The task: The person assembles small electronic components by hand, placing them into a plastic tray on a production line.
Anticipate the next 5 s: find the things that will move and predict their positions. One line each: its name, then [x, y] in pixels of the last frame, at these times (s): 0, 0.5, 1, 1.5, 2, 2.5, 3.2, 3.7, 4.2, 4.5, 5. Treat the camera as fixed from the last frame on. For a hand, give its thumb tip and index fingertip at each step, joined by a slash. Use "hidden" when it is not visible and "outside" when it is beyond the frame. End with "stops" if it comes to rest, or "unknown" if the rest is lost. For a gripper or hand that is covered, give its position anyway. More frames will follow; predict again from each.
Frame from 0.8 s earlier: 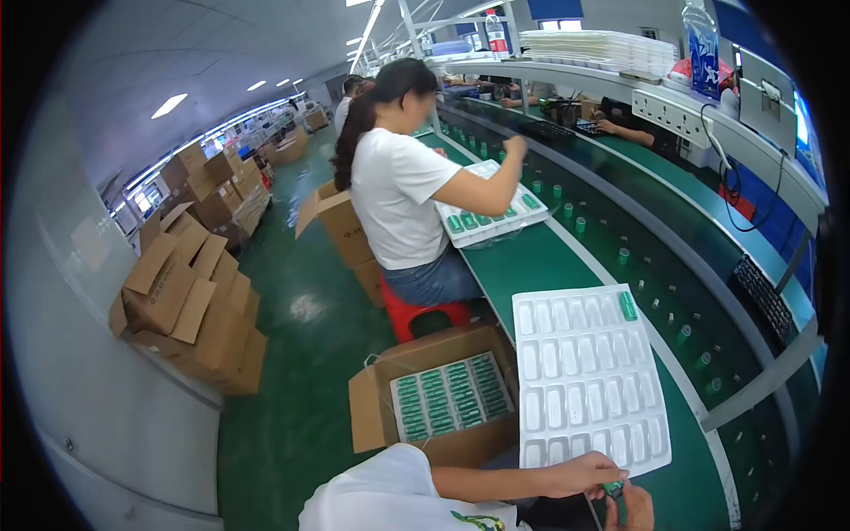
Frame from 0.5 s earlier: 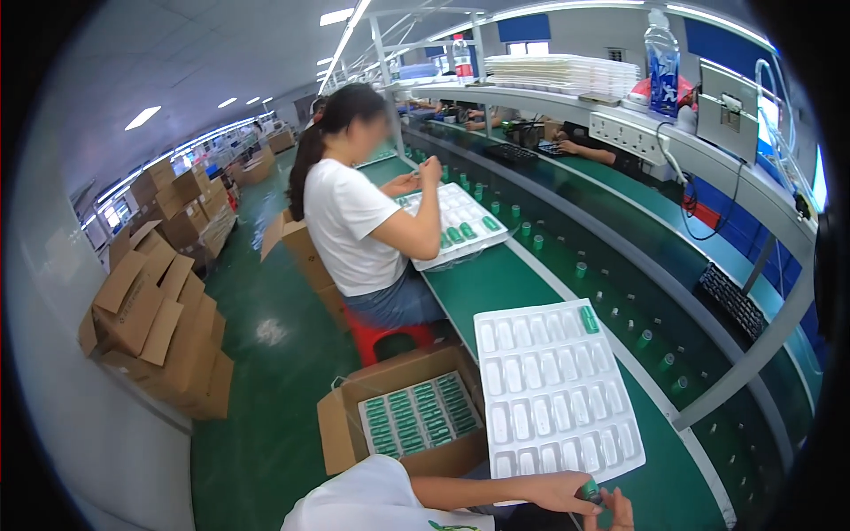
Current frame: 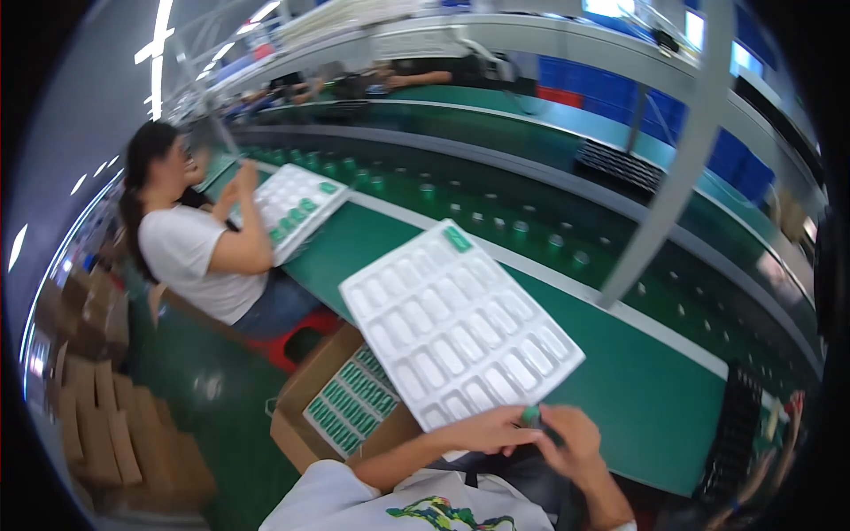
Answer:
green cylindrical casing: [530, 417] [676, 303] [687, 321] stops
green cylindrical casing: [461, 243] [455, 238] [450, 234] [438, 228] [547, 416] [543, 442] [548, 448] [637, 348] [622, 297] [615, 275] [615, 275]
green cylindrical casing: [452, 234] [452, 234] [452, 234] [452, 234] [452, 234] [452, 234] [452, 234] [452, 234] [440, 229] [447, 227] [407, 211]
small black and silver component: hidden hidden hidden [654, 318] [600, 425] [566, 453] hidden hidden hidden hidden [645, 340]
left hand: [532, 432]/[530, 432] [462, 240]/[452, 223] [466, 242]/[458, 235] [441, 211]/[437, 226] [556, 396]/[568, 409] [554, 442]/[558, 434] [559, 465]/[561, 457] [537, 408]/[543, 383] [455, 231]/[439, 220] [457, 229]/[447, 219] [412, 212]/[404, 202]
right hand: [544, 425]/[552, 409] [635, 281]/[649, 269] [656, 297]/[669, 285] [666, 317]/[663, 315] [613, 426]/[603, 408] [559, 466]/[576, 446] [552, 466]/[567, 451] [632, 359]/[647, 349] [626, 293]/[642, 277] [658, 293]/[672, 284] [657, 341]/[648, 338]

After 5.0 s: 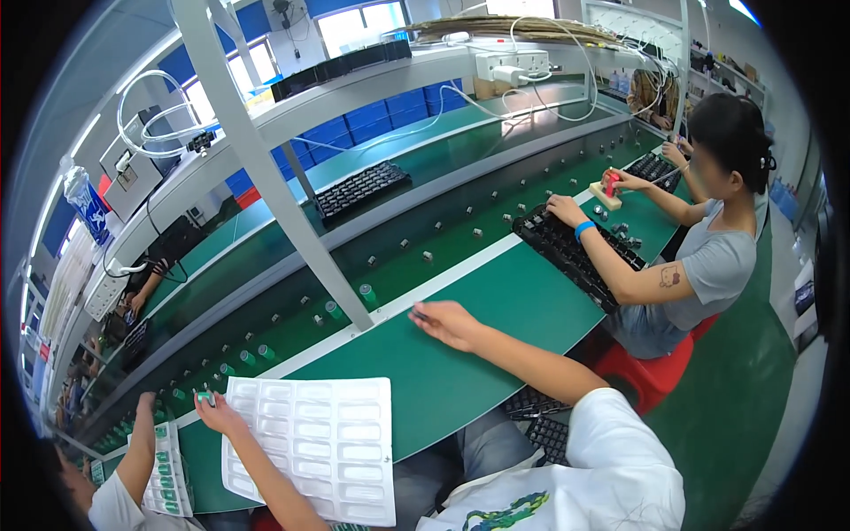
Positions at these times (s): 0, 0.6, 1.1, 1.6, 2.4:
green cylindrical casing: [205, 397] [400, 457] [394, 446] [403, 457] [387, 267]
small black and silver component: [416, 312] [432, 432] [406, 432] hidden hidden
left hand: [208, 395]/[199, 392] [402, 462]/[395, 444] [396, 452]/[393, 435] [428, 449]/[425, 435] [328, 490]/[285, 501]
right hand: [424, 303]/[418, 308] [439, 438]/[426, 420] [414, 444]/[403, 421] [426, 463]/[411, 445] [391, 276]/[391, 255]

